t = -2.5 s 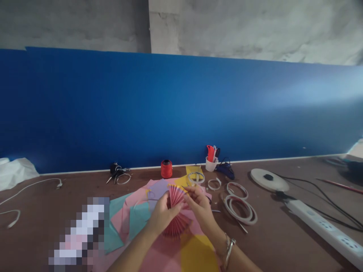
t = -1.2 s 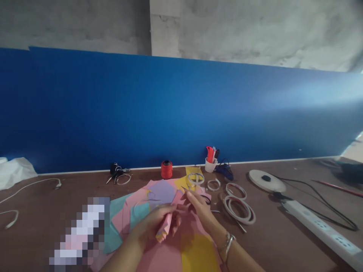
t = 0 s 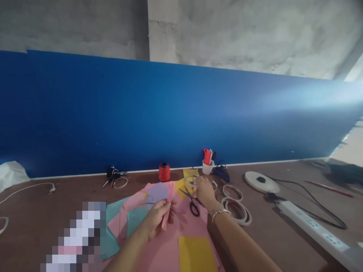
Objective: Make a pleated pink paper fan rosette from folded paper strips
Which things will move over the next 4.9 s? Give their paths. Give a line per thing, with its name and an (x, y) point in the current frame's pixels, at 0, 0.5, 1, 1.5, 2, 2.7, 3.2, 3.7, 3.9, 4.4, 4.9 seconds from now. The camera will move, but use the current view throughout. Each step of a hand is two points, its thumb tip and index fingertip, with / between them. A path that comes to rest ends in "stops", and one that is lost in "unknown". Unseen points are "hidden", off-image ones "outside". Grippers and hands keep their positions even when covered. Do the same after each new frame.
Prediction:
pleated pink paper fan: (168, 206) (160, 192) (163, 192) (159, 191) (161, 192) (162, 198) (171, 205) (177, 209) stops
thin white tape roll: (192, 181) (181, 188) (182, 198) (183, 195) (185, 190) (196, 190) stops
left hand: (173, 202)/(174, 205) (170, 196)/(168, 193) (171, 199)/(169, 202) (169, 196)/(167, 200) (170, 197)/(169, 202) (174, 198)/(167, 208) (176, 202)/(174, 210) (182, 215)/(180, 219) (184, 214)/(181, 219) (184, 215)/(183, 218) (183, 205)/(184, 215)
right hand: (198, 187)/(193, 185) (181, 198)/(181, 203) (181, 201)/(179, 211) (186, 200)/(180, 201) (186, 198)/(180, 198) (181, 198)/(181, 202) (186, 201)/(185, 206) stops

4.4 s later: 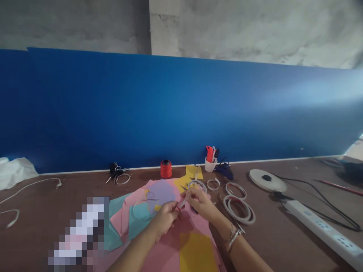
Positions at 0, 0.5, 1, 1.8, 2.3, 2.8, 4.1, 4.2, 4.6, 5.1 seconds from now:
left hand: (184, 212)/(183, 215) (184, 202)/(185, 212) (185, 204)/(187, 212) (186, 204)/(184, 218) (183, 201)/(186, 211) (186, 203)/(185, 216) (184, 205)/(182, 212) (182, 203)/(181, 211) stops
right hand: (185, 197)/(186, 202) (187, 197)/(186, 200) (189, 197)/(188, 201) (190, 198)/(189, 200) (195, 183)/(188, 191) (183, 191)/(181, 197) (191, 189)/(191, 188) (186, 197)/(184, 198) (181, 201)/(180, 206) (180, 202)/(180, 206)

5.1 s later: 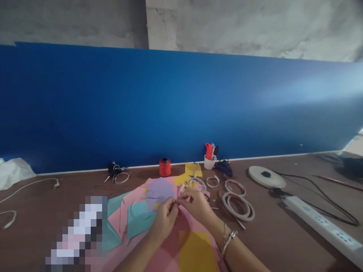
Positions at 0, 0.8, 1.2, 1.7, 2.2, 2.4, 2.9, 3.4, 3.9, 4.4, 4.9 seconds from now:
pleated pink paper fan: (178, 199) (176, 199) (174, 198) (176, 198) (176, 198) (176, 198) (176, 199) (176, 199) (177, 199) (171, 197) (170, 197)
left hand: (179, 203)/(179, 213) (176, 202)/(178, 210) (177, 202)/(178, 210) (177, 203)/(180, 210) (175, 202)/(179, 208) (175, 204)/(179, 209) (176, 206)/(179, 210) (177, 204)/(180, 209) (176, 203)/(179, 209) (173, 195)/(176, 203) (170, 194)/(175, 189)
right hand: (179, 200)/(179, 204) (180, 199)/(177, 207) (180, 200)/(175, 205) (181, 201)/(178, 206) (180, 199)/(177, 204) (180, 201)/(176, 206) (180, 200)/(176, 207) (182, 202)/(178, 207) (183, 202)/(180, 206) (207, 180)/(205, 188) (191, 191)/(186, 188)

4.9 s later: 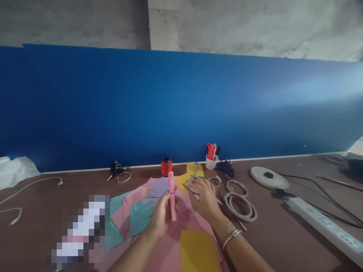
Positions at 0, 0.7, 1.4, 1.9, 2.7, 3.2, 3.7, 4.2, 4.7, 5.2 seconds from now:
pleated pink paper fan: (172, 196) (169, 195) (172, 208) (171, 215) (169, 216) (167, 201) (169, 196) (171, 199) (173, 199) (175, 200)
left hand: (172, 193)/(177, 189) (170, 190)/(170, 187) (174, 195)/(179, 196) (174, 204)/(175, 208) (171, 208)/(174, 209) (169, 192)/(169, 194) (169, 190)/(170, 186) (172, 191)/(173, 188) (174, 193)/(175, 189) (175, 194)/(175, 191)
right hand: (193, 191)/(188, 188) (186, 207)/(179, 204) (186, 196)/(181, 199) (185, 197)/(181, 196) (184, 199)/(183, 203) (185, 196)/(183, 201) (184, 198)/(181, 198) (185, 197)/(182, 201) (183, 199)/(179, 202) (183, 200)/(180, 203)

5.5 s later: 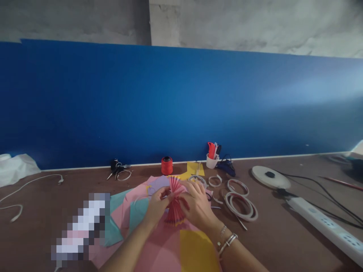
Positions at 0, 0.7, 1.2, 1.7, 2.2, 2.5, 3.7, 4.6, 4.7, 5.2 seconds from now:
pleated pink paper fan: (175, 199) (172, 194) (175, 198) (178, 199) (176, 196) (172, 196) (173, 201) (172, 200) (172, 199) (170, 192)
left hand: (176, 193)/(175, 190) (170, 189)/(169, 185) (174, 192)/(174, 188) (177, 195)/(176, 189) (174, 192)/(173, 186) (171, 189)/(171, 185) (174, 194)/(174, 190) (172, 194)/(172, 189) (172, 193)/(171, 188) (168, 189)/(167, 185)
right hand: (184, 199)/(180, 201) (188, 189)/(186, 187) (184, 192)/(187, 197) (186, 195)/(186, 194) (192, 190)/(192, 193) (189, 194)/(187, 184) (187, 194)/(182, 196) (184, 196)/(182, 201) (185, 196)/(182, 200) (193, 190)/(187, 185)

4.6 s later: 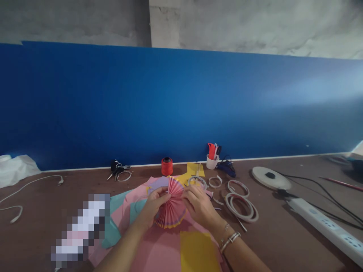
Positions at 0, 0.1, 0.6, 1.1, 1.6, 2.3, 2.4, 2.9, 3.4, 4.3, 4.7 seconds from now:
pleated pink paper fan: (172, 201) (172, 200) (170, 193) (175, 198) (174, 199) (176, 201) (176, 201) (177, 203) (173, 198) stops
left hand: (172, 195)/(172, 190) (172, 194)/(171, 189) (168, 190)/(167, 186) (176, 195)/(174, 189) (174, 193)/(174, 188) (175, 194)/(175, 191) (176, 194)/(175, 191) (182, 199)/(180, 197) (176, 196)/(172, 194) (177, 194)/(177, 193) (176, 193)/(176, 193)
right hand: (184, 197)/(182, 201) (185, 197)/(182, 201) (193, 191)/(187, 186) (187, 189)/(189, 190) (185, 191)/(187, 190) (186, 191)/(190, 198) (186, 192)/(190, 198) (182, 200)/(182, 198) (197, 183)/(192, 186) (189, 190)/(190, 193) (187, 196)/(184, 194)

